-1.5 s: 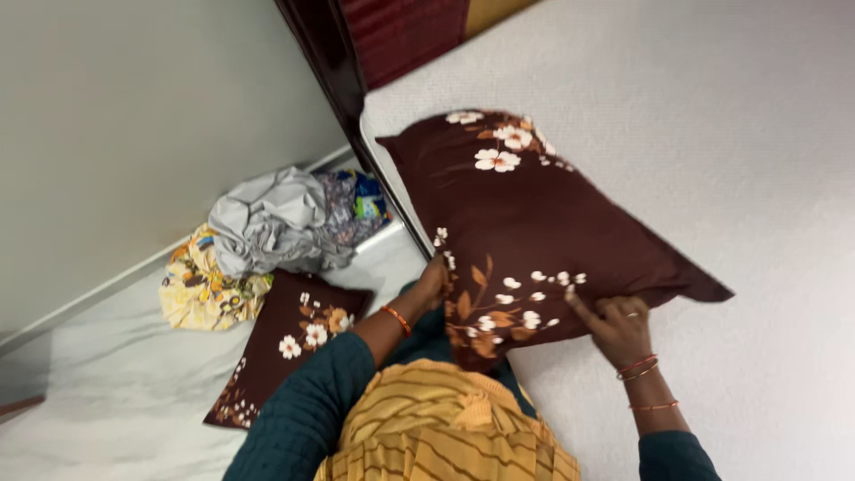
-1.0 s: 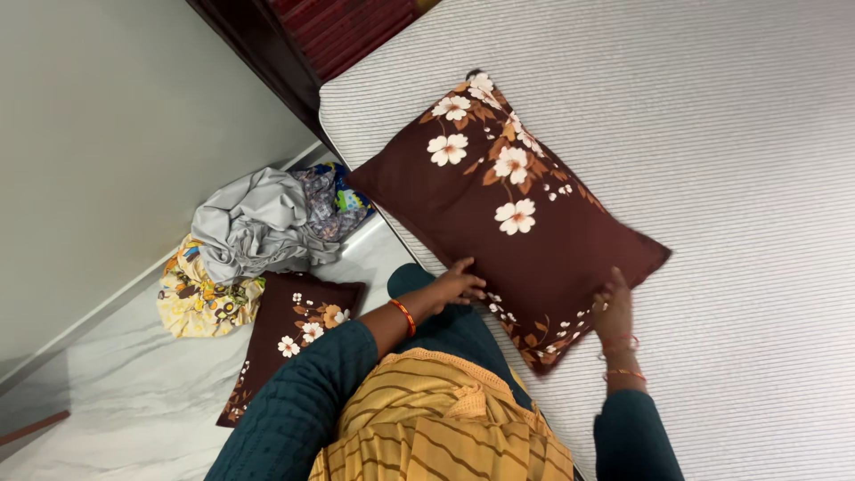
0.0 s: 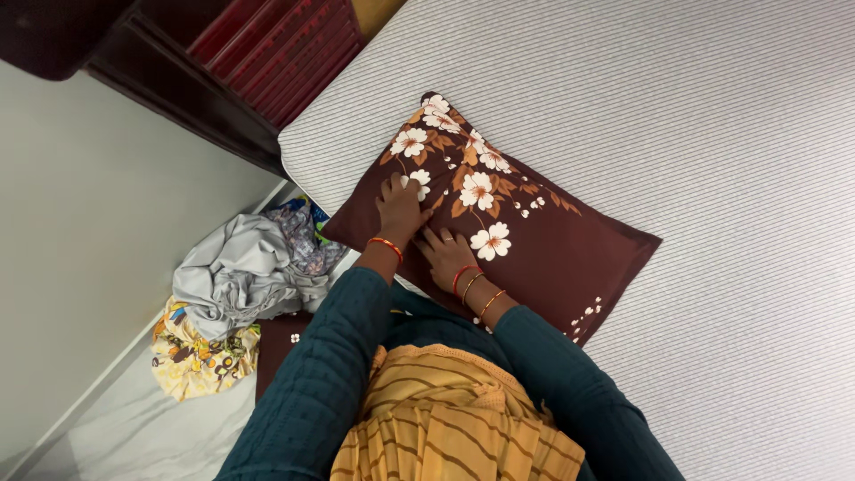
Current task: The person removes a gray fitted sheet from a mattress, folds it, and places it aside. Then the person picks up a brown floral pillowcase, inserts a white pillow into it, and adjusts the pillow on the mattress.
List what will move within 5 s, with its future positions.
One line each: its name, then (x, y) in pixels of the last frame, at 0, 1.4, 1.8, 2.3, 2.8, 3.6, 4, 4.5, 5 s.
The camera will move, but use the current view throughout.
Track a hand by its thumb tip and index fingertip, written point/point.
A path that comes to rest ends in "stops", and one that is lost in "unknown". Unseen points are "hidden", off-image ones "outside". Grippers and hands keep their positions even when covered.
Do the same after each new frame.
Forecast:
brown floral pillowcase: (497, 227) (496, 230) (511, 212) (471, 169) (472, 178) (470, 185) (470, 181) (468, 180) (463, 164)
white and gray pillow: hidden (443, 210) (461, 203) (450, 237) (456, 248) (426, 260) (422, 257) (405, 241) (377, 217)
left hand: (429, 213)/(417, 188) (408, 177)/(398, 160) (417, 175)/(409, 154) (444, 265)/(419, 268) (433, 285)/(423, 291) (388, 269)/(350, 254) (387, 272)/(362, 266) (382, 275)/(343, 258) (351, 221)/(336, 167)
right hand: (432, 270)/(417, 236) (450, 262)/(451, 261) (492, 247)/(490, 246) (488, 239)/(488, 231) (461, 312)/(458, 271) (425, 296)/(412, 286) (392, 273)/(385, 268) (392, 277)/(377, 256) (376, 242)/(370, 203)

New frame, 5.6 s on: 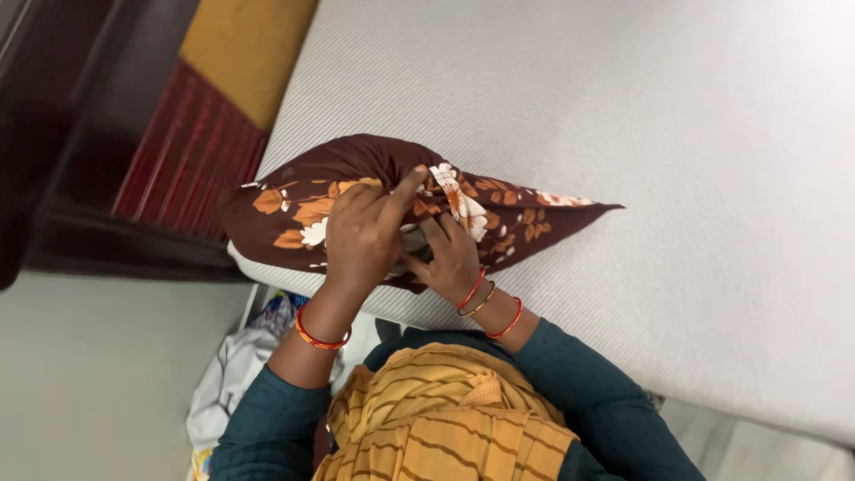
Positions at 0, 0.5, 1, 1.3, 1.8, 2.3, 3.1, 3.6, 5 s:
brown floral pillowcase: (394, 200) (411, 192) (402, 186) (405, 186) (407, 182) (401, 178) (402, 187) (403, 193) (396, 209)
white and gray pillow: (413, 243) (436, 227) (445, 221) (447, 230) (454, 216) (440, 225) (416, 223) (436, 213) (403, 238)
left hand: (388, 204)/(414, 163) (417, 187)/(434, 149) (424, 178)/(442, 151) (440, 180)/(457, 143) (446, 176)/(474, 113) (437, 172)/(466, 122) (446, 176)/(452, 120) (422, 175)/(440, 122) (406, 162)/(423, 109)
right hand: (401, 255)/(419, 211) (426, 238)/(449, 197) (640, 170)/(684, 142) (449, 236)/(453, 226) (421, 230)/(479, 182) (442, 201)/(480, 163) (422, 204)/(447, 178) (421, 202)/(447, 160) (394, 201)/(417, 167)

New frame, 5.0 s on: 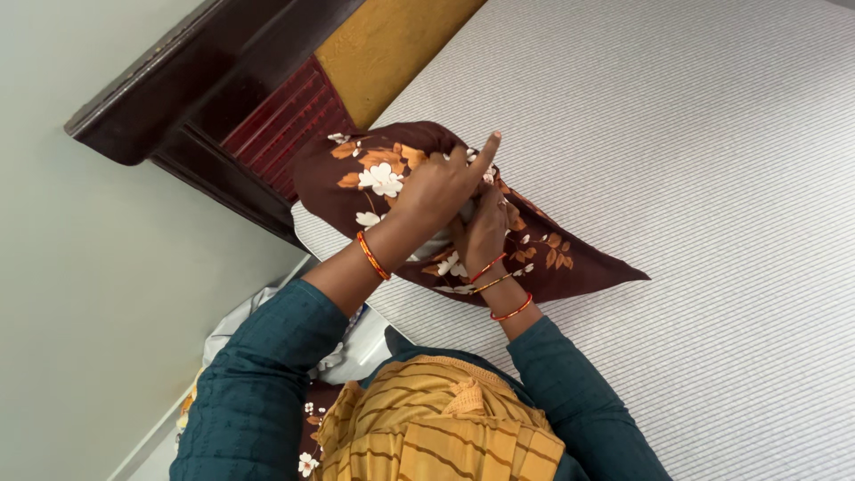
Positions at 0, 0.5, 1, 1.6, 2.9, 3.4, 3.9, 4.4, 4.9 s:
brown floral pillowcase: (441, 214) (441, 204) (447, 210) (454, 210) (459, 194) (492, 188) (511, 182) (524, 178) (519, 187)
white and gray pillow: (438, 240) (442, 229) (464, 220) (469, 239) (459, 227) (466, 242) (532, 249) (570, 268) (565, 271)
left hand: (464, 176)/(493, 134) (463, 145)/(473, 126) (477, 136)/(473, 139) (494, 163)/(493, 157) (456, 190)/(405, 124) (449, 150)/(469, 118) (533, 172)/(528, 179) (545, 195)/(573, 149) (529, 220)/(483, 132)
right hand: (442, 208)/(473, 185) (458, 216)/(467, 211) (463, 249)/(480, 257) (480, 200)/(492, 190) (480, 230)/(482, 214) (489, 295)/(486, 281) (506, 279)/(573, 225) (534, 240)/(559, 213) (520, 262)/(540, 222)

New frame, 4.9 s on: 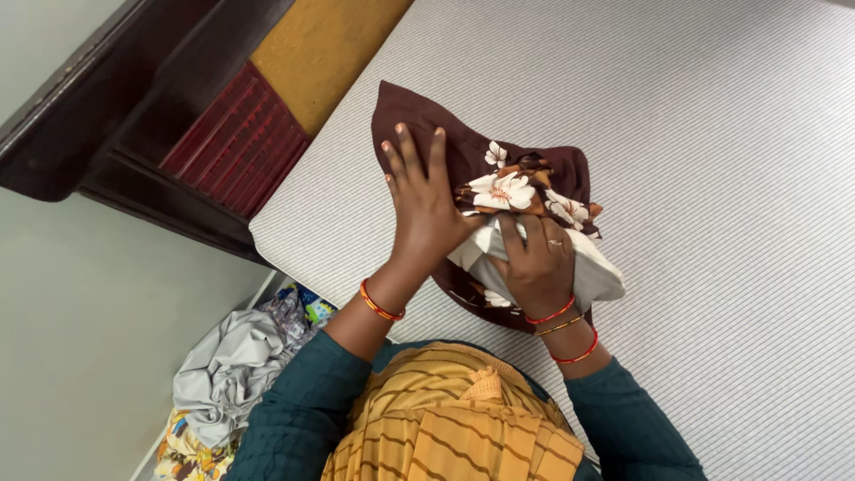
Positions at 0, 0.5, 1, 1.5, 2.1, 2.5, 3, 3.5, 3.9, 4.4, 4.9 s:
brown floral pillowcase: (481, 180) (493, 196) (514, 219) (601, 219) (581, 173) (570, 163) (565, 182) (534, 205) (488, 180) (457, 231) (406, 254)
white and gray pillow: (534, 257) (496, 259) (499, 271) (600, 296) (595, 251) (586, 242) (564, 253) (529, 277) (487, 262) (401, 277) (325, 275)
left hand: (495, 211)/(439, 130) (441, 194)/(435, 120) (459, 204)/(480, 173) (534, 201)/(528, 187) (518, 187)/(489, 163) (492, 182)/(496, 131) (488, 190)/(489, 165) (470, 223)/(468, 205) (419, 229)/(414, 169) (426, 312)/(416, 231) (283, 272)/(296, 238)
right hand: (491, 253)/(506, 213) (465, 271)/(467, 239) (491, 325)/(493, 308) (478, 283)/(528, 215) (512, 226)/(533, 196) (493, 230)/(510, 195) (498, 276)/(491, 246) (454, 332)/(438, 315) (385, 329)/(371, 311) (291, 354)/(274, 337) (390, 260)/(392, 239)

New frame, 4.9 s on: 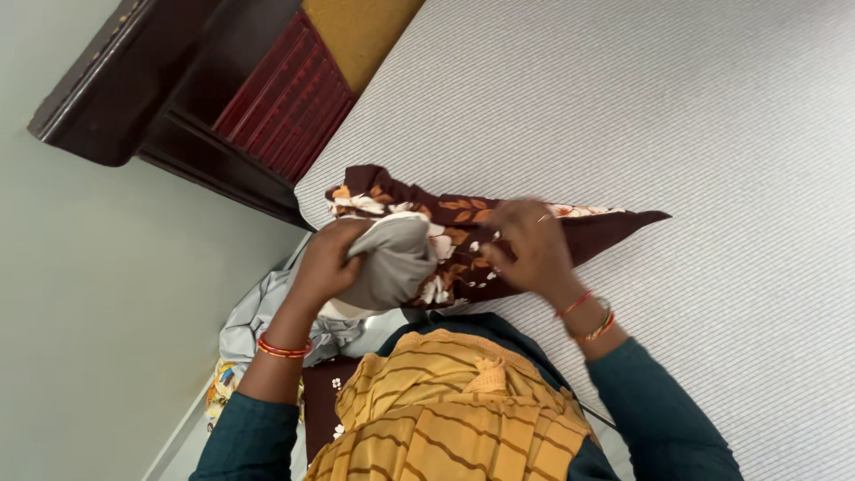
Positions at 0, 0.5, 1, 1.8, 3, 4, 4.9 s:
brown floral pillowcase: (488, 243) (444, 248) (522, 227) (525, 205) (520, 240) (511, 242) (549, 266)
white and gray pillow: (401, 261) (334, 272) (359, 244) (416, 198) (410, 232) (393, 250) (415, 250)
left hand: (358, 256)/(372, 221) (284, 257)/(284, 239) (282, 221)/(281, 203) (375, 234)/(367, 243) (335, 245)/(324, 249) (423, 203)/(409, 206) (427, 208)/(407, 221)
right hand: (479, 252)/(481, 229) (441, 224)/(460, 227) (550, 174)/(571, 184) (439, 286)/(432, 274) (472, 317)/(476, 317) (462, 196)/(480, 197) (522, 209)/(544, 227)

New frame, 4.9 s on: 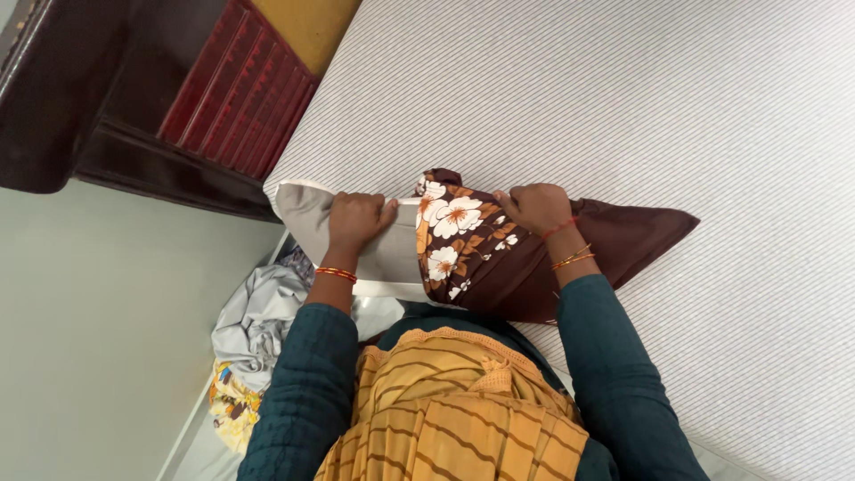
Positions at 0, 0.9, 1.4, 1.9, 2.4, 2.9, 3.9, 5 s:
brown floral pillowcase: (528, 251) (556, 204) (549, 205) (559, 197) (569, 197) (552, 210) (548, 249) (548, 250)
white and gray pillow: (387, 247) (432, 179) (429, 183) (429, 169) (430, 160) (422, 161) (422, 204) (411, 210)
left hand: (395, 202)/(377, 217) (449, 268)/(456, 229) (436, 258)/(455, 230) (445, 242)/(459, 203) (446, 211)/(465, 177) (427, 208)/(449, 183) (402, 250)/(405, 242) (432, 207)/(432, 201)
right hand: (496, 194)/(521, 209) (535, 239)/(544, 206) (530, 288)/(509, 275) (537, 254)/(529, 245) (559, 229)/(552, 218) (493, 246)/(495, 244) (549, 331)/(554, 331) (538, 193)/(547, 197)

